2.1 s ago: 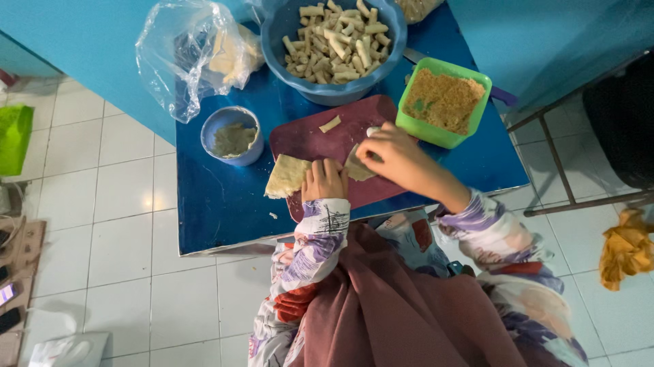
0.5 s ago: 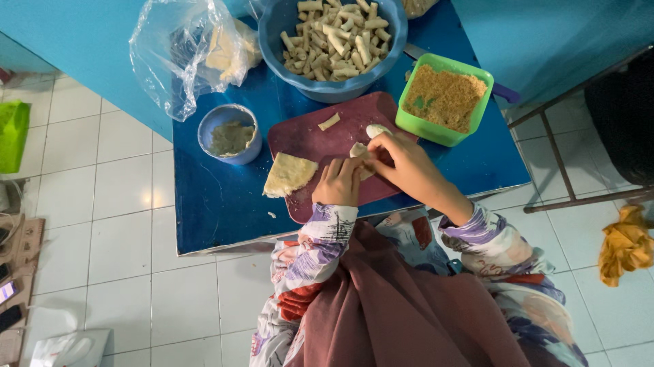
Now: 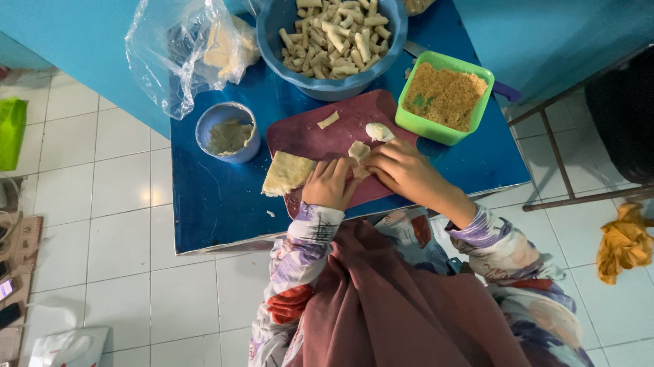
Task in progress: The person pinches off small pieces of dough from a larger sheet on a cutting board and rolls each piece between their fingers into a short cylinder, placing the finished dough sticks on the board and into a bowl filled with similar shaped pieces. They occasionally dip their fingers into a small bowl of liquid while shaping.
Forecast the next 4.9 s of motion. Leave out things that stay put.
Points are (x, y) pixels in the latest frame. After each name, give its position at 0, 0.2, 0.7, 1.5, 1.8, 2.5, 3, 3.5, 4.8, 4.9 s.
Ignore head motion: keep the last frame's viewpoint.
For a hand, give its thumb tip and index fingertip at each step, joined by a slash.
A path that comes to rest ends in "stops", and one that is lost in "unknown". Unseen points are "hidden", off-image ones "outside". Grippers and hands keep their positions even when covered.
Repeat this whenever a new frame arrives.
thin dough wrapper piece: (360, 158) (358, 153) (358, 152) (357, 149) (359, 148) (349, 140) (340, 119) stops
left hand: (358, 178)/(351, 166) (354, 165)/(352, 162) (353, 161)/(354, 154) (352, 152)/(351, 135) (351, 158)/(352, 149) (309, 159)/(307, 144) (308, 174)/(297, 162) (313, 164)/(301, 160) (380, 171)/(376, 165) (371, 175)/(367, 164)
right hand: (373, 175)/(366, 163) (370, 178)/(367, 162) (371, 165)/(369, 155) (370, 159)/(363, 146) (371, 162)/(366, 149) (362, 148)/(355, 129) (327, 164)/(324, 156) (321, 164)/(315, 161) (400, 148)/(393, 121) (396, 143)/(390, 119)

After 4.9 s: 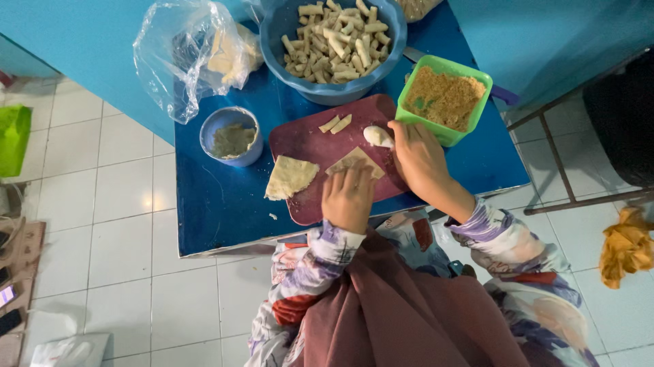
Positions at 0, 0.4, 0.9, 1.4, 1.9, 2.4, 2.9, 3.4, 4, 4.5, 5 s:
white plastic spoon: (383, 138) (366, 148) (366, 139) (371, 150) (380, 122) (389, 132) stops
left hand: (372, 178)/(368, 167) (356, 183)/(352, 167) (354, 181)/(351, 166) (355, 181)/(350, 166) (356, 181)/(351, 166) (338, 172)/(331, 162) (344, 171)/(336, 168) (342, 172)/(336, 166) (357, 184)/(335, 162) (351, 180)/(331, 166) (350, 174)/(335, 164)
right hand: (396, 147)/(391, 123) (378, 158)/(366, 150) (382, 149)/(373, 135) (381, 163)/(373, 150) (393, 138)/(391, 133) (427, 83)/(420, 76) (420, 109)/(411, 102) (423, 87)/(424, 89) (359, 181)/(354, 175) (355, 171)/(358, 163) (382, 167)/(384, 155)

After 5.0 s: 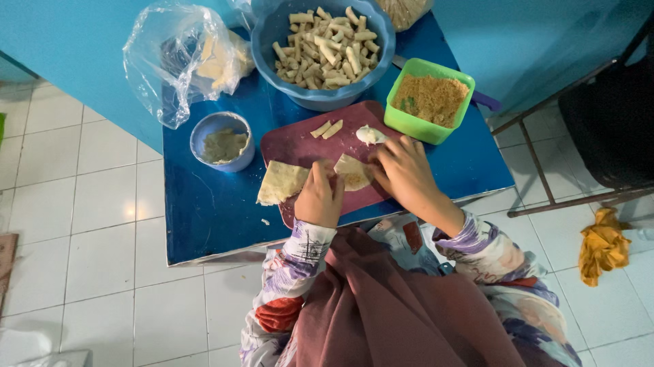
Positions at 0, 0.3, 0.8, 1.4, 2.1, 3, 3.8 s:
thin dough wrapper piece: (352, 173) (353, 173) (351, 174) (348, 173) (345, 167) (345, 164) (338, 153)
left hand: (342, 179)/(326, 170) (341, 176)/(339, 166) (348, 183)/(344, 171) (347, 185)/(339, 175) (343, 176)/(337, 172) (336, 173)/(341, 163) (328, 162)/(328, 143)
right hand: (372, 172)/(374, 160) (370, 174)/(375, 166) (357, 168)/(361, 154) (357, 185)/(354, 176) (354, 177)/(353, 167) (354, 174)/(349, 161) (355, 161)/(343, 142)

